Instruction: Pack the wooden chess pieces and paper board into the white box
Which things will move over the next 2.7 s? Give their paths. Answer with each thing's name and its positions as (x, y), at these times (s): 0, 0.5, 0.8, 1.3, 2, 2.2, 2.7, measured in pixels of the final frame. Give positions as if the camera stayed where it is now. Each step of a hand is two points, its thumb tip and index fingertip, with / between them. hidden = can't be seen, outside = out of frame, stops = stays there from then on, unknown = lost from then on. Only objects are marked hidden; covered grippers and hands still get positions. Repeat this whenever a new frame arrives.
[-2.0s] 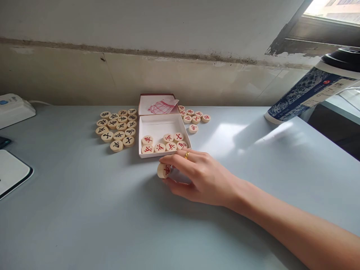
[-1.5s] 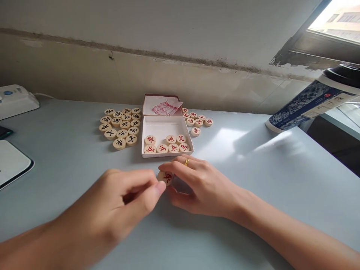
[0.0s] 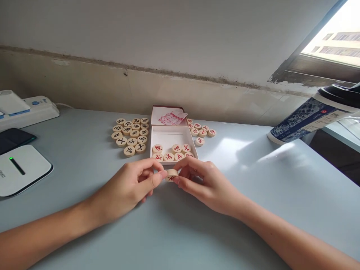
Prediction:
round wooden chess piece with red character: (171, 175) (165, 174) (163, 171) (165, 172) (172, 176) (171, 180) (164, 137)
left hand: (167, 171)/(162, 181) (166, 173)/(158, 189) (167, 174)/(162, 184) (164, 181)/(166, 178) (168, 183)/(176, 176) (170, 186)/(177, 183) (170, 141)/(167, 142)
right hand: (175, 178)/(175, 177) (177, 186)/(178, 180) (178, 181)/(178, 183) (174, 188)/(165, 182) (185, 168)/(179, 171) (186, 167)/(180, 171) (191, 154)/(188, 155)

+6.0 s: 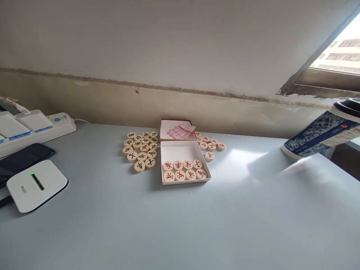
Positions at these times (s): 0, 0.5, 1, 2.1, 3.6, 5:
round wooden chess piece with red character: (209, 156) (208, 157) (213, 160) (179, 195) (179, 189) (183, 195)

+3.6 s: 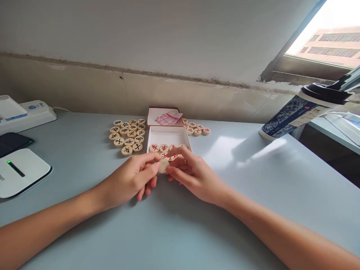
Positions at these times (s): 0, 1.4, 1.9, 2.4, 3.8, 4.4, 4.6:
round wooden chess piece with red character: (164, 167) (167, 174) (164, 172) (164, 171) (164, 162) (163, 161) (170, 155)
left hand: (164, 163)/(162, 175) (168, 170)/(163, 171) (167, 171)/(165, 168) (170, 176)/(157, 174) (163, 157)/(156, 174) (163, 155)/(156, 172) (160, 153)/(153, 171)
right hand: (170, 169)/(168, 164) (172, 180)/(176, 176) (167, 179)/(174, 177) (169, 179)/(169, 171) (170, 177)/(164, 175) (168, 180)/(155, 168) (170, 171)/(162, 158)

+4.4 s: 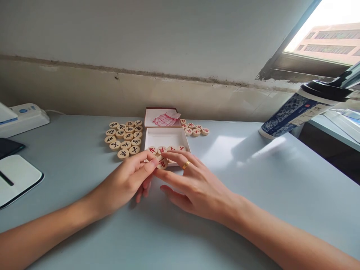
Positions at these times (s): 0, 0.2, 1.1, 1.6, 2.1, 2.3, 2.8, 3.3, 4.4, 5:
round wooden chess piece with red character: (161, 163) (169, 156) (179, 144) (177, 144) (178, 142) (178, 142) (179, 140) (180, 141) (182, 143) (183, 142)
left hand: (160, 159)/(153, 177) (156, 157)/(150, 176) (163, 166)/(157, 182) (162, 167)/(157, 181) (163, 168)/(156, 183) (163, 168)/(156, 183) (163, 168)/(158, 184) stops
right hand: (166, 186)/(152, 173) (167, 176)/(159, 162) (171, 163)/(171, 149) (171, 162)/(171, 151) (171, 161)/(174, 153) (171, 162)/(173, 151) (171, 162)/(173, 149) (171, 162)/(174, 148) (171, 163)/(174, 151) (171, 157)/(173, 149)

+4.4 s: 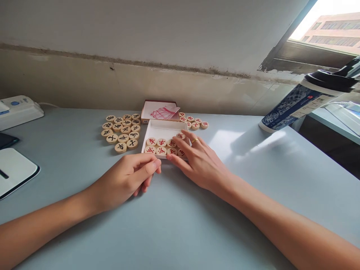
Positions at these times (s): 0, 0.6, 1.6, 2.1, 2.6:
left hand: (160, 161)/(156, 177) (160, 162)/(156, 178) (161, 161)/(156, 178) (161, 164)/(155, 179) (161, 169)/(153, 183)
right hand: (168, 155)/(172, 145) (169, 150)/(172, 143) (184, 136)/(183, 129) (198, 139)/(187, 129) (196, 137)/(189, 128)

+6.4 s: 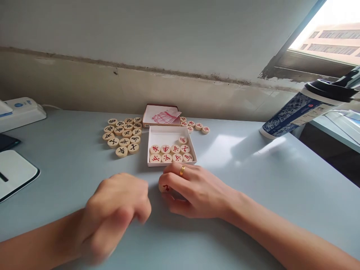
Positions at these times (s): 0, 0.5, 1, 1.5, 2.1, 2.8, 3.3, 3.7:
round wooden chess piece with red character: (165, 187) (165, 186) (163, 176) (163, 175) (163, 167) (165, 162) (164, 161) (164, 167)
right hand: (168, 194)/(165, 192) (167, 196)/(165, 188) (163, 175)/(167, 179) (171, 183)/(170, 179) (167, 172)/(166, 172) (170, 175)/(166, 167) (172, 173)/(161, 157) (169, 177)/(165, 169)

